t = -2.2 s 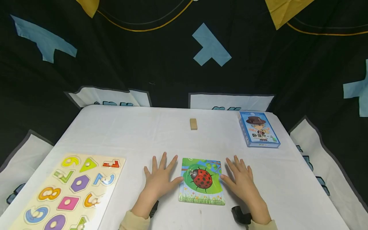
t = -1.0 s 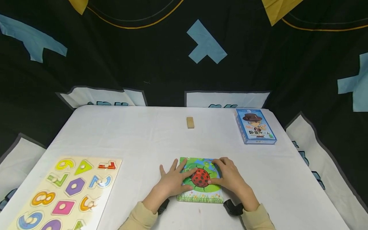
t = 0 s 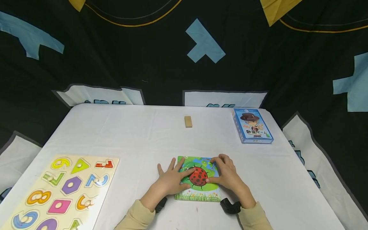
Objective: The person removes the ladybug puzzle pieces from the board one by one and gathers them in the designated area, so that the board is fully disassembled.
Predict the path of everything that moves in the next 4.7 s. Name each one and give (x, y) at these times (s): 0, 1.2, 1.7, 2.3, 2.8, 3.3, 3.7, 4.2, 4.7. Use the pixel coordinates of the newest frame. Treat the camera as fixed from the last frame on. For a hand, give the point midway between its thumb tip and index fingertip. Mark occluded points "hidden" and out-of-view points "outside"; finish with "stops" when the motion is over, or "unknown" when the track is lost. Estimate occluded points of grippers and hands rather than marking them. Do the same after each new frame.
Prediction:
blue and green corner puzzle piece: (209, 165) (209, 165) (209, 165) (209, 165) (209, 164) (209, 164) (235, 160) (270, 164) (271, 162)
right hand: (204, 170) (205, 170) (204, 170) (205, 169) (206, 168) (205, 165) (230, 159) (266, 162) (265, 160)

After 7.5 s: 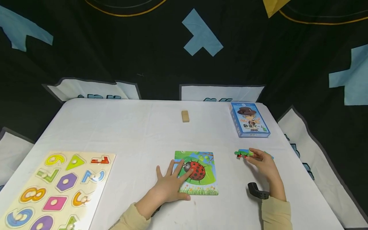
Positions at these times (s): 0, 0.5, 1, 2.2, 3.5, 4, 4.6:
green corner puzzle piece with ladybug eye: (181, 157) (181, 157) (181, 157) (184, 161) (230, 153) stops
right hand: (242, 152) (249, 153) (198, 161) (183, 158) (230, 149) (208, 165) (204, 172)

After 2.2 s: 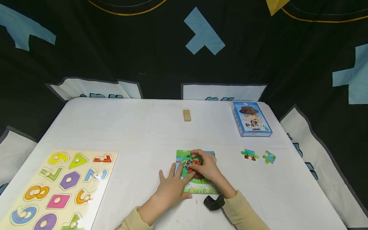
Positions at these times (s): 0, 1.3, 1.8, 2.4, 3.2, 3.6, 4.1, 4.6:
green corner puzzle piece with ladybug eye: (186, 160) (232, 153) stops
red and lime green edge puzzle piece: (209, 171) (209, 171) (209, 171) (209, 171) (209, 170) (209, 170) (214, 167) (257, 166)
right hand: (185, 157) (232, 148) (210, 164) (206, 171) (206, 171) (206, 170) (212, 167) (254, 166)

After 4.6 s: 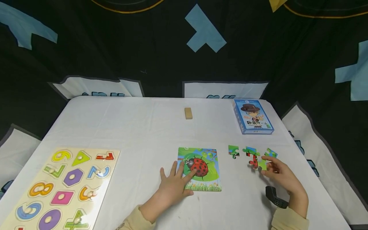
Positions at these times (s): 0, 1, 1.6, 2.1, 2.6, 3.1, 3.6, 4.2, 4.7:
red and lime green edge puzzle piece: (258, 164) (269, 172) stops
red black-spotted puzzle piece: (198, 168) (198, 168) (198, 168) (199, 167) (199, 166) (198, 167) (213, 163) (251, 169) (250, 169)
right hand: (255, 163) (215, 159) (199, 167) (198, 168) (197, 166) (198, 166) (213, 162) (251, 168) (219, 159)

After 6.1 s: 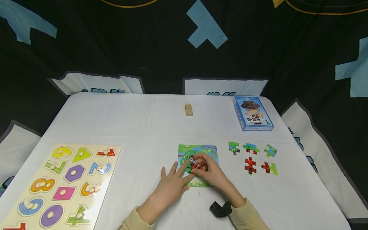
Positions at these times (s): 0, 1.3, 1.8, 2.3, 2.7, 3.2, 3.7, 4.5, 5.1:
green puzzle piece with ladybug head: (191, 163) (193, 162) (195, 162) (204, 161) (236, 163) stops
lime green grassy corner puzzle piece: (213, 180) (213, 180) (213, 180) (213, 180) (213, 180) (213, 180) (213, 180) (215, 177) (220, 175)
right hand: (189, 162) (196, 160) (193, 164) (204, 160) (234, 161) (219, 158) (206, 173) (204, 175) (212, 174)

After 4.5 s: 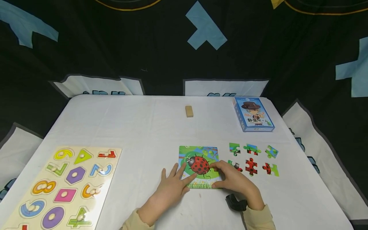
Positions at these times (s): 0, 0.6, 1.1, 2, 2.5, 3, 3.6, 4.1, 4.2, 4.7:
lime green grassy corner puzzle piece: (215, 178) (220, 177) (264, 182) (271, 188) stops
green grassy edge puzzle piece: (201, 182) (201, 182) (201, 182) (201, 182) (201, 182) (200, 181) (199, 181) (200, 180) (200, 180) (214, 181)
right hand: (205, 176) (213, 176) (254, 179) (207, 178) (200, 179) (200, 176) (199, 176) (200, 177) (200, 177) (212, 178)

